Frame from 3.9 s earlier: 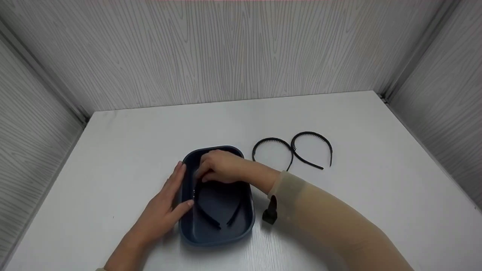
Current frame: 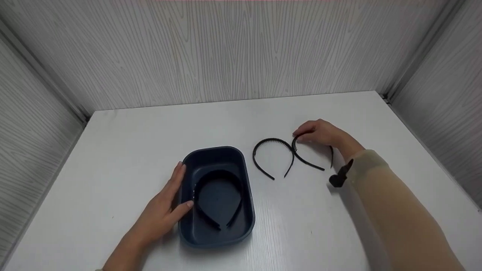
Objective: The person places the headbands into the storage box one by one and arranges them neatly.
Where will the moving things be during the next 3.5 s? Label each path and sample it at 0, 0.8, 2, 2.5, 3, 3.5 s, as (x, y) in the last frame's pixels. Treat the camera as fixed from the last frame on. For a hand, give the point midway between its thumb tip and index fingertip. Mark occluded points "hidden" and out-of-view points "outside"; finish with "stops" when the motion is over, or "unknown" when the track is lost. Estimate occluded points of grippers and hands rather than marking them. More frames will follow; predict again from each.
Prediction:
black toothed headband: hidden (314, 151) (322, 161) (325, 164) (319, 162) (302, 163)

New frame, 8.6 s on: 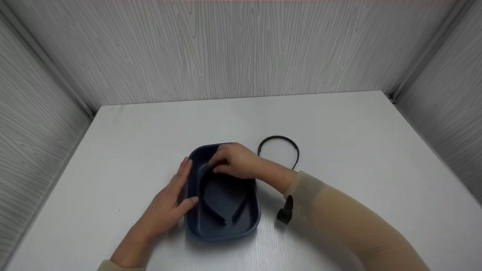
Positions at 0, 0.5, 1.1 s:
right hand: (208, 165) (210, 154) (243, 120)

